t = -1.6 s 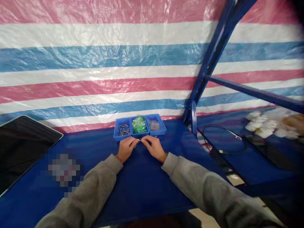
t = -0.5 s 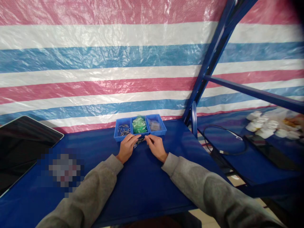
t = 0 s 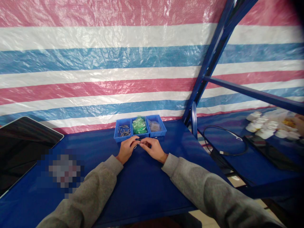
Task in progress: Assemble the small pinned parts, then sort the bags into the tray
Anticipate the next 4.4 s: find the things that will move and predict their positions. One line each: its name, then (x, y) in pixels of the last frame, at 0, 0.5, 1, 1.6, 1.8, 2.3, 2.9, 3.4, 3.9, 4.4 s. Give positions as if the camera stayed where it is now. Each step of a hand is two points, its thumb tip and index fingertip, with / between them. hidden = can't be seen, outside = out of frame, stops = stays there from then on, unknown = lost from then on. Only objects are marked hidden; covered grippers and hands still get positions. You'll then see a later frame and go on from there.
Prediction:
left hand: (138, 142)/(139, 139) (129, 137)/(130, 135) (134, 139)/(136, 136) (136, 141)/(139, 141) (138, 141)/(140, 138) (138, 141)/(137, 145) stops
right hand: (141, 144)/(140, 144) (145, 139)/(143, 143) (150, 138)/(149, 138) (148, 141)/(149, 141) (145, 141)/(145, 141) (144, 141)/(142, 143) (144, 140)/(144, 145) (145, 140)/(143, 139) (144, 141)/(143, 143) (146, 138)/(144, 143)

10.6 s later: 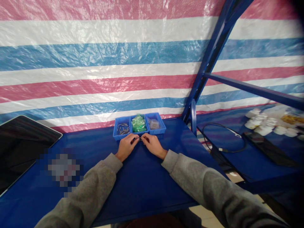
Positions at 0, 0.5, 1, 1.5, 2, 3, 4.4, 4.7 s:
left hand: (139, 140)/(139, 139) (138, 140)/(140, 139) (138, 140)/(140, 139) (138, 140)/(140, 139) (139, 140)/(140, 139) (137, 139)/(137, 140) (138, 140)/(137, 140) (127, 132)/(126, 132)

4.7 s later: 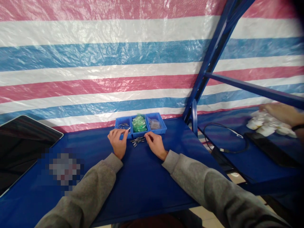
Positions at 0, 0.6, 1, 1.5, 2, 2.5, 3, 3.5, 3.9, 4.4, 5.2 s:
left hand: (127, 132)/(127, 132) (135, 138)/(138, 137) (140, 141)/(141, 140) (140, 142)/(141, 140) (138, 140)/(140, 141) (139, 141)/(140, 141) (140, 142)/(140, 141) (139, 142)/(140, 140) (139, 142)/(140, 140) (139, 141)/(139, 141) (139, 141)/(140, 138)
right hand: (147, 136)/(145, 138) (147, 142)/(146, 143) (144, 139)/(142, 140) (144, 138)/(143, 141) (143, 140)/(141, 141) (143, 140)/(141, 140) (144, 138)/(143, 141) (144, 139)/(143, 143) (144, 139)/(142, 141) (145, 137)/(143, 138) (144, 139)/(141, 141)

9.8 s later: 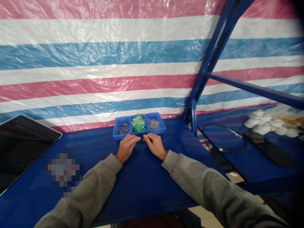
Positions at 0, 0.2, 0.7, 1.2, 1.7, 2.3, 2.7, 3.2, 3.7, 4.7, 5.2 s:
left hand: (137, 142)/(141, 140) (136, 140)/(140, 138) (139, 141)/(140, 141) (125, 131)/(123, 128) (131, 135)/(133, 134) (137, 138)/(139, 136) (138, 140)/(140, 139) (138, 140)/(139, 140) (136, 139)/(136, 140) (137, 140)/(138, 139) (139, 142)/(138, 142)

